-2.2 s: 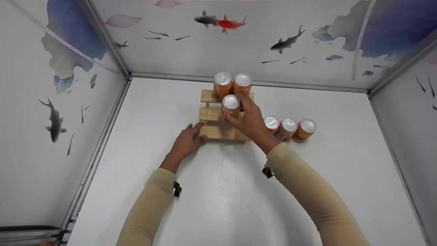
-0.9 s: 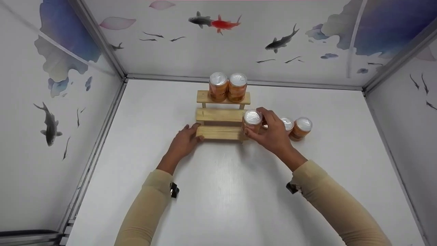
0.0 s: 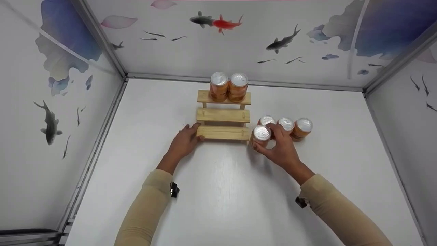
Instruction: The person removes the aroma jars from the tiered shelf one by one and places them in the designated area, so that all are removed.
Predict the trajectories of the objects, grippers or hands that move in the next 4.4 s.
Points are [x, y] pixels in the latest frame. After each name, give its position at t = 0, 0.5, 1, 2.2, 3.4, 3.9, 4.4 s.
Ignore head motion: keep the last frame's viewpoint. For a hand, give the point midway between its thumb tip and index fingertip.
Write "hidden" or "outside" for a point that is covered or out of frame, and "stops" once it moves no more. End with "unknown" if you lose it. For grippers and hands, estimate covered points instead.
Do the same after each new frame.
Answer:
right hand: [262, 137] [266, 141] [268, 142] [269, 138] [257, 107] [250, 97] [243, 92]

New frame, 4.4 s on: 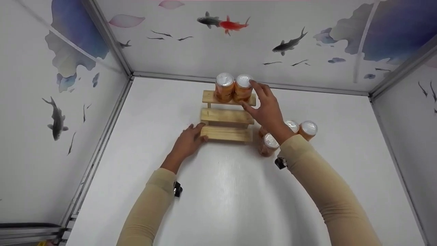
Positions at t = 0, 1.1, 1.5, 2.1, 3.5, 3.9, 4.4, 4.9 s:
orange jar with silver lid: [243, 88] [243, 88] [244, 88] [251, 90] [280, 114] [289, 120] [295, 130] [296, 137]
right hand: [248, 93] [246, 87] [247, 87] [255, 90] [284, 113] [293, 120] [298, 130] [299, 136]

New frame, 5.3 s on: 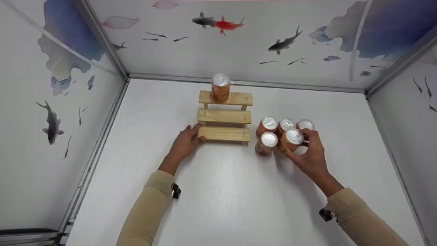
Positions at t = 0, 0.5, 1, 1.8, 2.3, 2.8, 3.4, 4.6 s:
orange jar with silver lid: [291, 141] [288, 145] [287, 144] [286, 144] [286, 145] [281, 147] stops
right hand: [295, 140] [291, 145] [289, 146] [288, 145] [289, 145] [291, 142] [289, 128] [252, 99]

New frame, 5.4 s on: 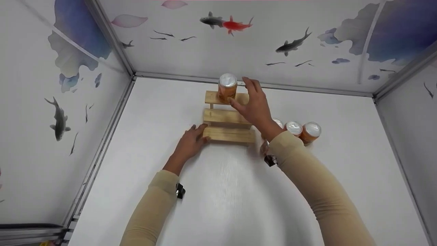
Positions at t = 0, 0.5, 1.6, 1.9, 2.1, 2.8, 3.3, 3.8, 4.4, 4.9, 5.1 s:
orange jar with silver lid: [227, 87] [228, 87] [235, 85] [245, 86] [252, 90] [280, 106] [297, 117] [311, 125] [321, 135] [320, 141] [319, 144]
right hand: [238, 90] [232, 87] [238, 85] [247, 86] [255, 89] [282, 104] [301, 114] [313, 123] [323, 133] [323, 139] [322, 142]

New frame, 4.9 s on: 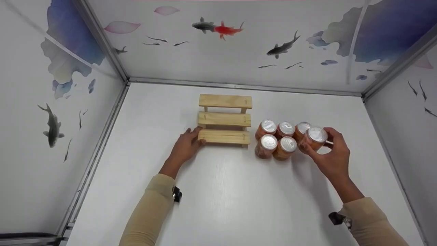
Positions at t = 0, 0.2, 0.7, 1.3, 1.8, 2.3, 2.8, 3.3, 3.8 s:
orange jar with silver lid: [313, 140] [311, 143] [307, 147] [305, 149] stops
right hand: [315, 138] [314, 141] [310, 145] [306, 147] [306, 147] [306, 147] [308, 143] [300, 134] [295, 133]

